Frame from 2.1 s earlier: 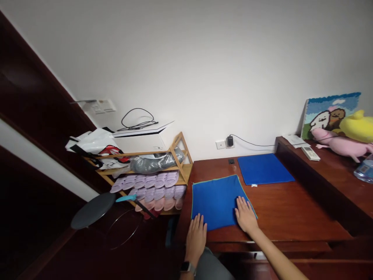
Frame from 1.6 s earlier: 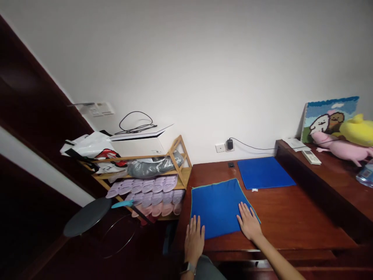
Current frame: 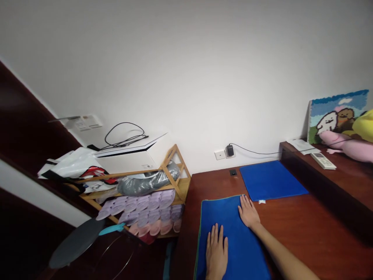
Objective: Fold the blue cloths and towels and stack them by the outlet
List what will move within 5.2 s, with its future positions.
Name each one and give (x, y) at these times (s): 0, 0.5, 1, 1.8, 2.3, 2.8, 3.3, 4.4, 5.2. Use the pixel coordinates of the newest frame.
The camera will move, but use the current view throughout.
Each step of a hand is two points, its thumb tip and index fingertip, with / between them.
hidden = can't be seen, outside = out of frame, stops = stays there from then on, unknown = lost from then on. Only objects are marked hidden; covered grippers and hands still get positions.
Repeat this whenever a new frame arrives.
left hand: (224, 238)/(223, 223) (227, 207)/(225, 197) (211, 199)/(210, 192) (200, 212)/(198, 203) (229, 227)/(226, 215) (224, 242)/(223, 225) (212, 253)/(206, 237) (230, 218)/(228, 205) (208, 208)/(205, 198)
right hand: (238, 205)/(240, 196) (239, 207)/(240, 196) (236, 201)/(238, 192) (235, 199)/(237, 190) (242, 225)/(243, 213) (243, 233)/(243, 217) (246, 247)/(246, 230) (237, 200)/(238, 191) (236, 198)/(239, 190)

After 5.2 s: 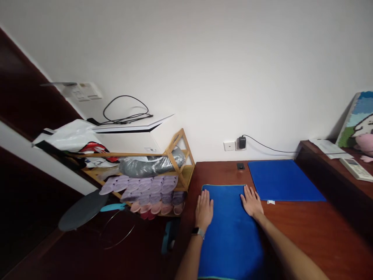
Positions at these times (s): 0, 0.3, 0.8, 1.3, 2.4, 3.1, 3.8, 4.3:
blue cloth with green trim: (228, 227) (228, 227) (228, 227) (228, 227) (236, 248) outside (304, 147) (286, 182)
left hand: (212, 200)/(210, 189) (238, 230)/(235, 214) (204, 236)/(201, 222) (245, 257)/(245, 238) outside/(200, 272) (253, 265)/(249, 254) (276, 148)/(274, 147) (268, 206)/(270, 210)
right hand: (243, 194)/(245, 186) (248, 213)/(248, 200) (248, 227)/(249, 213) (250, 253)/(249, 234) outside/(273, 278) outside (357, 140)/(347, 138) (324, 207)/(316, 204)

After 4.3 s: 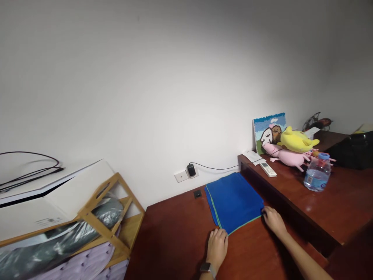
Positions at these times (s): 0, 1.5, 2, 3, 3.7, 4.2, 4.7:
blue cloth with green trim: (235, 201) (251, 249) (248, 245) (257, 273) (249, 248) (263, 277) outside
blue towel folded square: (210, 204) (215, 243) (214, 241) (214, 270) (215, 269) (216, 269) outside
left hand: (225, 237)/(228, 239) outside/(240, 269) outside/(237, 276) outside (224, 274)/(232, 259) outside outside
right hand: (266, 213)/(262, 212) (282, 270)/(274, 256) (284, 260)/(273, 254) outside (286, 244)/(274, 237) unknown

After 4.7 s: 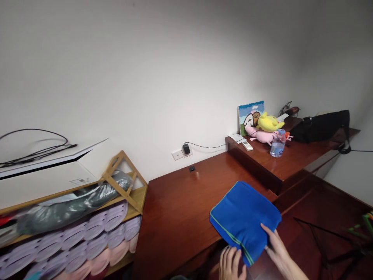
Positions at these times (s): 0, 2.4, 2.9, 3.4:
left hand: (238, 262)/(239, 251) (225, 279)/(229, 277) (226, 279)/(230, 276) (192, 269)/(199, 261)

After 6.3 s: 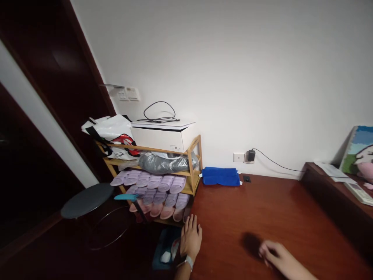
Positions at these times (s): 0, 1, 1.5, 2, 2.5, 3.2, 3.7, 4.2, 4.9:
long blue towel with white tag: (221, 173) (230, 208) (253, 256) (260, 267) (263, 250) outside (293, 202) (260, 229) (263, 247)
left hand: (196, 225)/(196, 215) (194, 227)/(195, 216) (236, 249)/(239, 248) outside/(255, 279) unknown
right hand: (250, 237)/(250, 242) (233, 211)/(231, 209) (253, 250)/(249, 241) outside/(262, 275) (311, 242)/(299, 233) outside outside unknown

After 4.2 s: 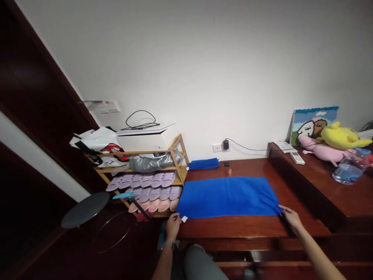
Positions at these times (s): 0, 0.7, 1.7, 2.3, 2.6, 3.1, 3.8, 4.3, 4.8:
long blue towel with white tag: (228, 197) (232, 208) stops
left hand: (179, 212)/(179, 213) (176, 230)/(179, 227) (189, 223)/(188, 214) (198, 200)/(199, 193) (196, 195)/(196, 189) (191, 195)/(189, 189) stops

